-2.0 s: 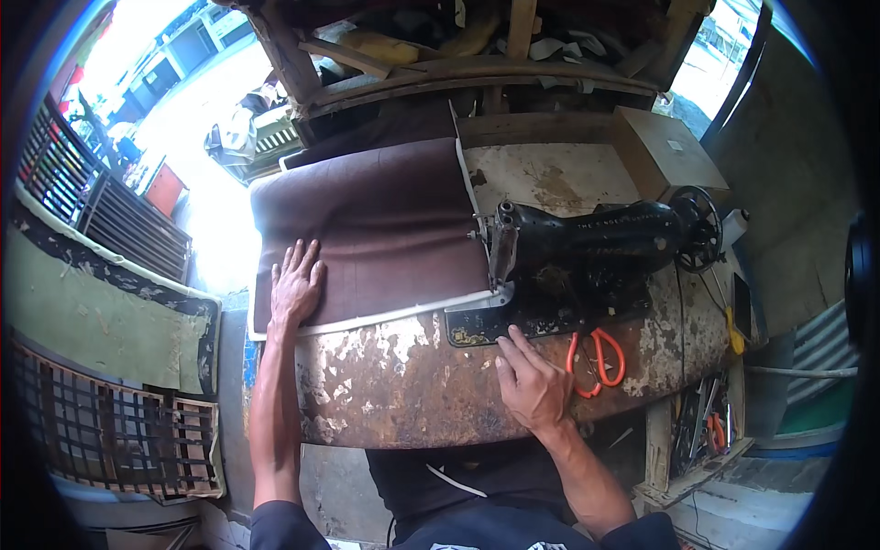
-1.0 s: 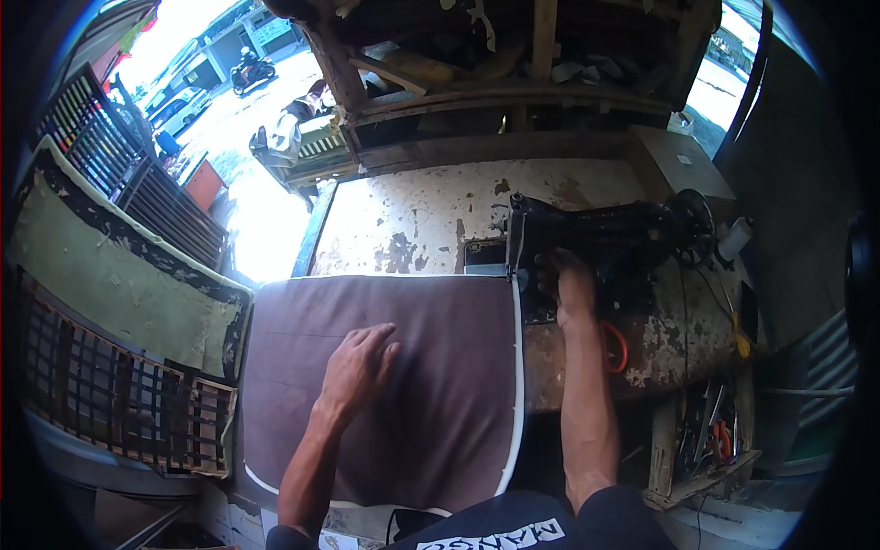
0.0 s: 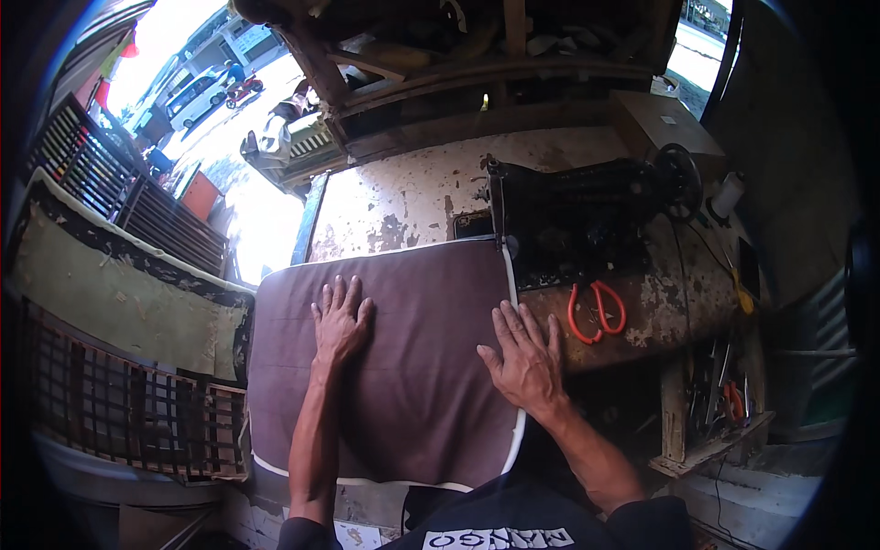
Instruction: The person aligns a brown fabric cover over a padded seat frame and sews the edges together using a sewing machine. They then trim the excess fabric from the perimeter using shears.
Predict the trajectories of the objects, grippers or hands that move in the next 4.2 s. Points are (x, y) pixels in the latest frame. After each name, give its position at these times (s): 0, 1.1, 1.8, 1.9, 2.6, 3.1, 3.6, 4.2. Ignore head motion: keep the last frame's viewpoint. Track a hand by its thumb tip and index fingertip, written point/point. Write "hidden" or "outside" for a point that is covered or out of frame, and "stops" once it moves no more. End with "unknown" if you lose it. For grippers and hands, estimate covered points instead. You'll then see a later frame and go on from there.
brown fabric cover with white foam backing: (388, 357) (395, 331) (401, 312) (401, 310) (406, 296) (409, 283) (405, 276) hidden
left hand: (369, 302)/(353, 278) (370, 267)/(356, 248) unknown
right hand: (482, 348)/(499, 311) (494, 344)/(508, 308) (496, 339)/(507, 306) stops

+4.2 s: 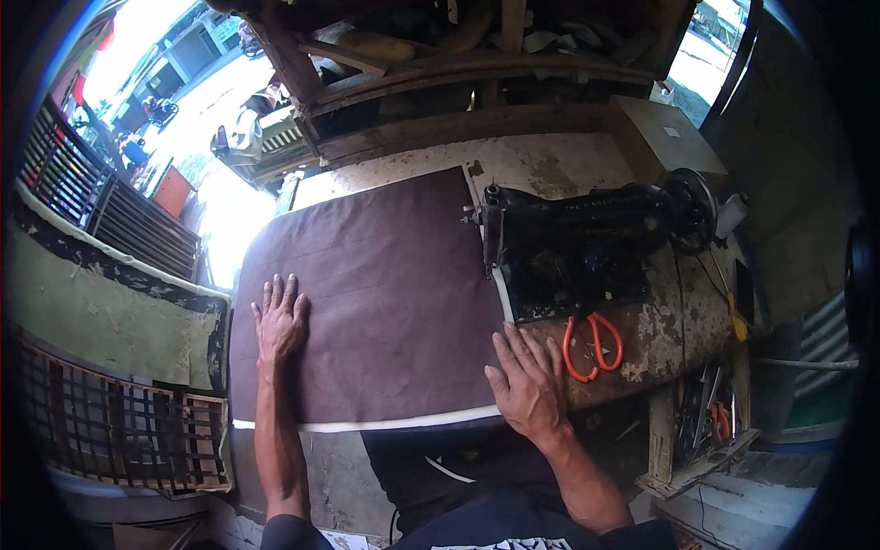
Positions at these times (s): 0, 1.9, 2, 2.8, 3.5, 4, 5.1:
brown fabric cover with white foam backing: hidden (380, 248) (381, 246) (375, 233) (372, 221) hidden (379, 237)

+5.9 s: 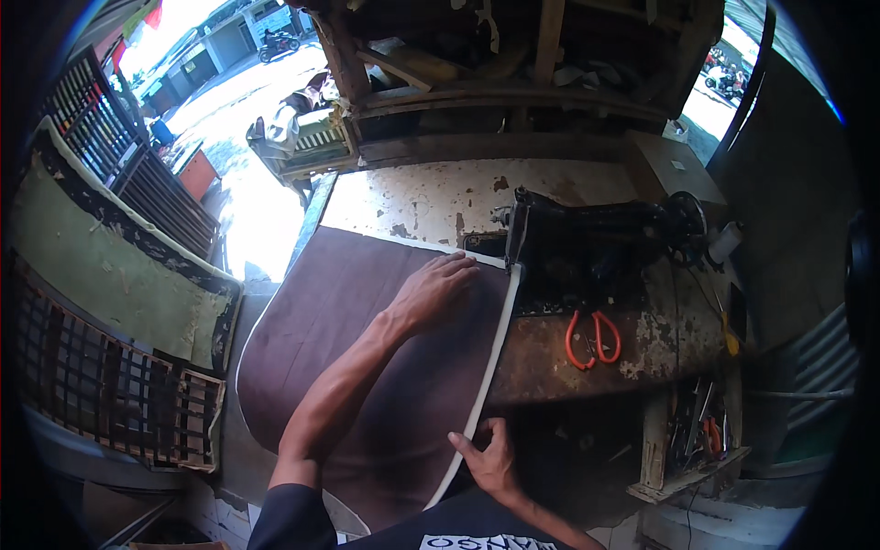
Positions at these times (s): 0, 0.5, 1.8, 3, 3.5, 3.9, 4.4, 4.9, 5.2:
brown fabric cover with white foam backing: (378, 374) (392, 396) (402, 388) (411, 345) (413, 328) (413, 315) (408, 323) (399, 327) (395, 331)
left hand: (467, 294)/(473, 272) (499, 314)/(500, 281) (351, 378)/(334, 346) unknown
right hand: (455, 432)/(478, 428) (506, 444)/(504, 443) (513, 449)/(490, 437) (524, 398)/(508, 374) (526, 369)/(507, 347) (525, 344)/(506, 326) (510, 460)/(493, 452) (401, 288)/(401, 255) (402, 411)/(374, 375)

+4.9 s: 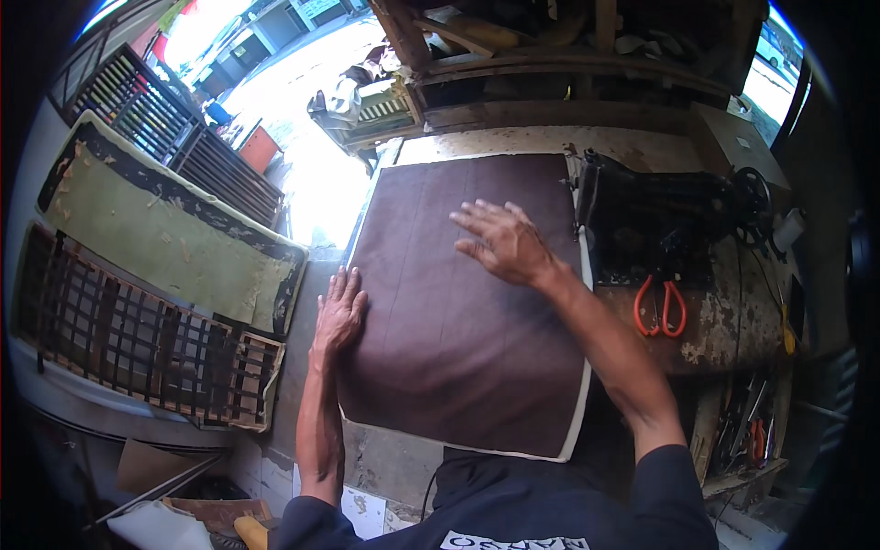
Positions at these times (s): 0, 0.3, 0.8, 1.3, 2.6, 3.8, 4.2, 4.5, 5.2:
brown fabric cover with white foam backing: (461, 291) (456, 295) (470, 281) (475, 290) (456, 319) (470, 310) (473, 301) (468, 299) (473, 288)
right hand: (464, 250)/(464, 218) (458, 376)/(433, 339) (431, 403)/(419, 364) (565, 428)/(589, 406) (455, 473)/(444, 451) (560, 424)/(565, 416) (565, 436)/(565, 436) (561, 441)/(561, 436) (570, 433)/(568, 436)

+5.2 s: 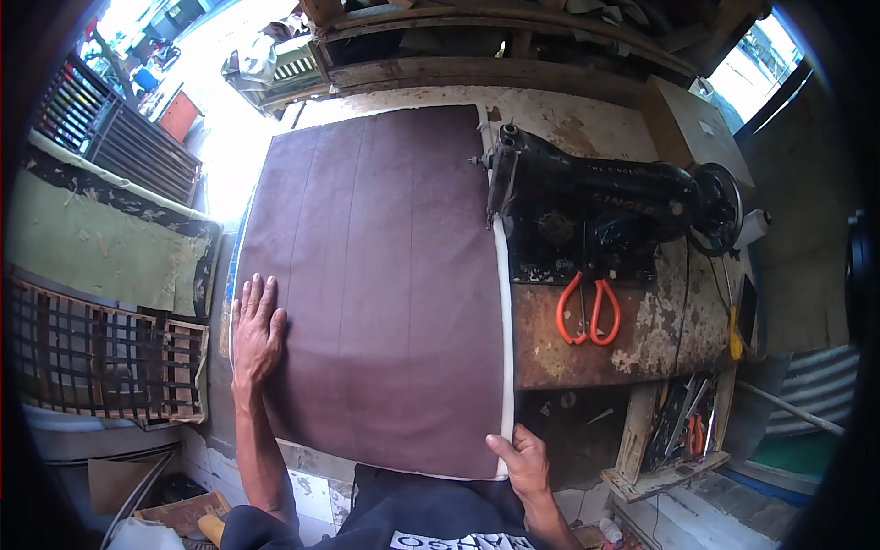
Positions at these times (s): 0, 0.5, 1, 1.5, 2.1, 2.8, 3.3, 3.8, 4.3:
brown fabric cover with white foam backing: (375, 275) (376, 260) (380, 249) (380, 233) (382, 213) (392, 189) (387, 170) (387, 150) (401, 155)
right hand: (489, 435)/(488, 436) (484, 434)/(483, 426) (483, 418)/(478, 418) (486, 417)/(499, 416) (475, 382)/(486, 341) (481, 339)/(486, 301) (494, 310)/(495, 276) (500, 292)/(502, 262) (554, 238)/(548, 237)

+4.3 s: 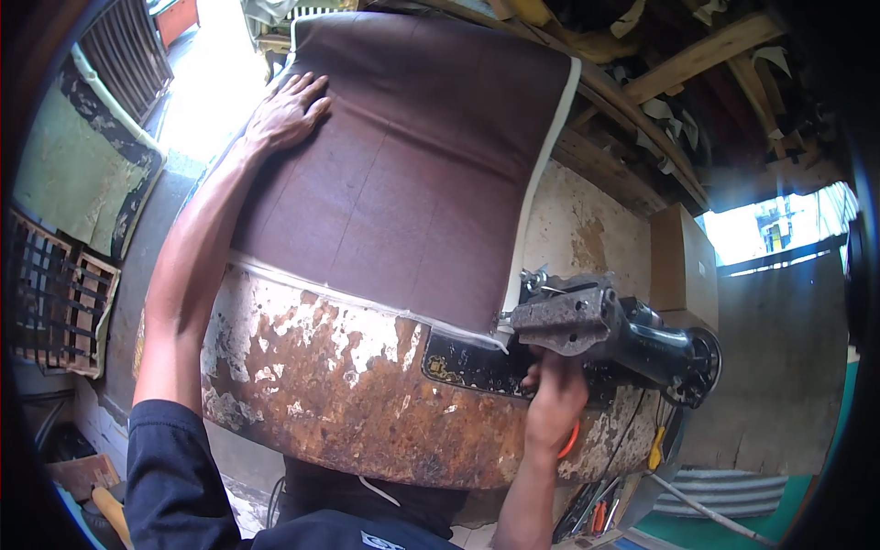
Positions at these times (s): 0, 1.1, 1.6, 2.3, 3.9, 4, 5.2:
brown fabric cover with white foam backing: (396, 173) (302, 400) (297, 401) (313, 423) (333, 324) (334, 321) (367, 257)
left hand: (324, 101)/(318, 76) (355, 397)/(355, 364) (460, 370)/(484, 325) (373, 380)/(385, 325) (267, 248)/(268, 206) (267, 246)/(268, 203) (291, 177)/(293, 145)
right hand: (547, 352)/(537, 344) (490, 416)/(476, 405) (562, 273)/(549, 263) (428, 485)/(445, 466) (422, 469)/(442, 447) (421, 470)/(441, 448) (436, 455)/(458, 429)

